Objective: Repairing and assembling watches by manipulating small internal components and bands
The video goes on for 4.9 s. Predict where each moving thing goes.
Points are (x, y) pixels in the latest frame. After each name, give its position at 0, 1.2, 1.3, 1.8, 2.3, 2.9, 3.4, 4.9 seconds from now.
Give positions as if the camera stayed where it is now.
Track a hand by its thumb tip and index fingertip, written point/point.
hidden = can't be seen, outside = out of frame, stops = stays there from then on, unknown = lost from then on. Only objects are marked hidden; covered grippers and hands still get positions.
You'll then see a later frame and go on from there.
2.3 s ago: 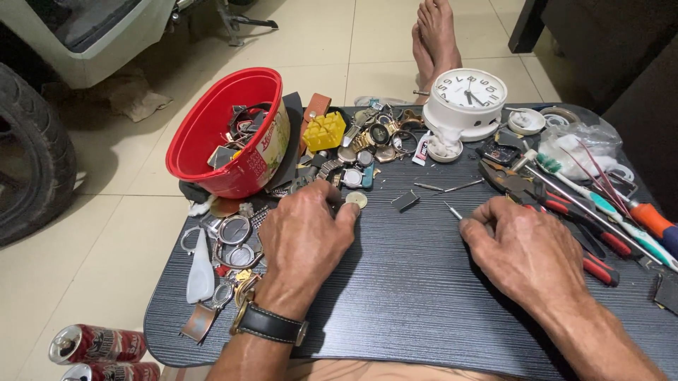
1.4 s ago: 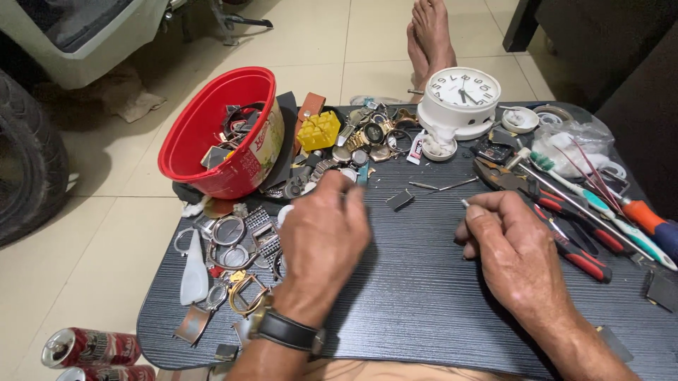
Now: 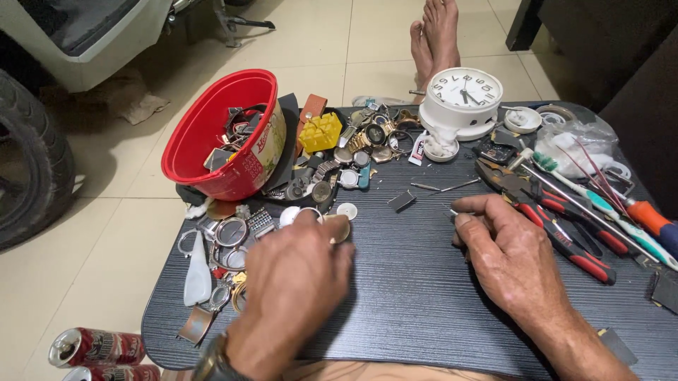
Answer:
gold watch dial: (336, 229) (337, 223) (335, 227) (335, 227) (335, 227) (335, 227) (335, 227) (347, 181)
white watch dial: (291, 218) (291, 218) (291, 218) (291, 218) (291, 218) (291, 218) hidden (366, 203)
left hand: (345, 246)/(338, 236) (346, 242)/(340, 238) (324, 233)/(325, 226) (273, 222)/(262, 201) (319, 251)/(290, 234) (284, 241)/(282, 206) (325, 233)/(326, 209) (350, 183)/(353, 178)

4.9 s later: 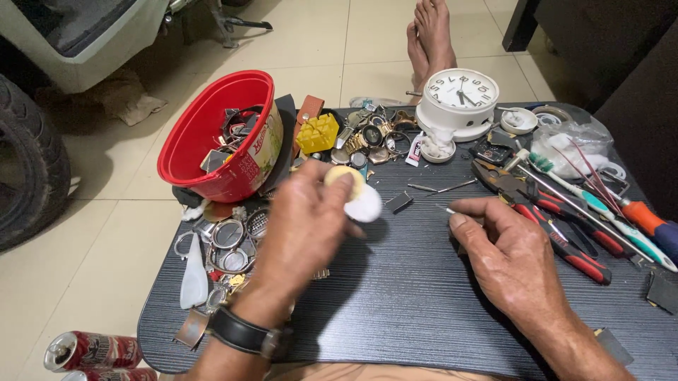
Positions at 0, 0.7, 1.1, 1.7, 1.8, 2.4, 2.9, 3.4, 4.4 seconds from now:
gold watch dial: (344, 182) (342, 192) (373, 204) (418, 221) (422, 222) (426, 223) (428, 227) (429, 225) (422, 214)
white watch dial: (363, 204) (352, 207) (329, 211) (323, 210) stops
bunch of red-and-black pliers and tools: (547, 214) (547, 214) (547, 214) (547, 214) (547, 214) (532, 198) (566, 199) (567, 202) (573, 201)
left hand: (347, 184)/(351, 179) (346, 189)/(343, 200) (327, 184)/(319, 189) (418, 232)/(410, 206) (421, 228)/(423, 214) (423, 223)/(424, 206) (425, 226)/(430, 210) (425, 227)/(432, 205) (415, 220)/(417, 203)
right hand: (458, 226)/(455, 213) (449, 225)/(447, 225) (459, 218)/(451, 224) (443, 237)/(437, 231) (443, 236)/(440, 226) (506, 211)/(529, 168) (552, 167)/(565, 133) (541, 157)/(574, 146) (447, 230)/(450, 230)

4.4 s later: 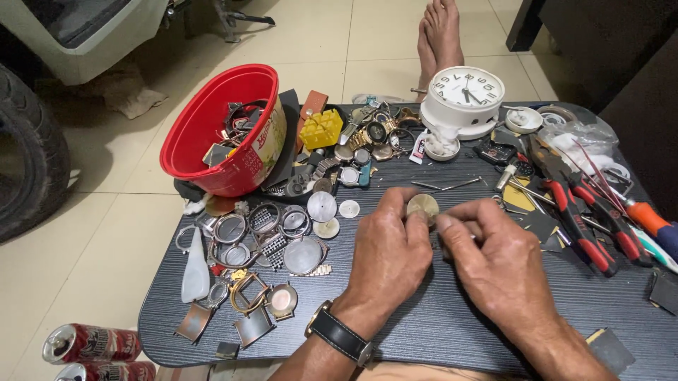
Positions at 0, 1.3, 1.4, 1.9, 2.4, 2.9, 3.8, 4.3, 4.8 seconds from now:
right hand: (447, 227)/(450, 226) (453, 222)/(451, 221) (454, 221)/(453, 217) (443, 219)/(443, 218) (443, 217)/(443, 221) (442, 219)/(444, 221) (438, 220)/(437, 227) (438, 224)/(439, 225) (436, 216)/(438, 220)

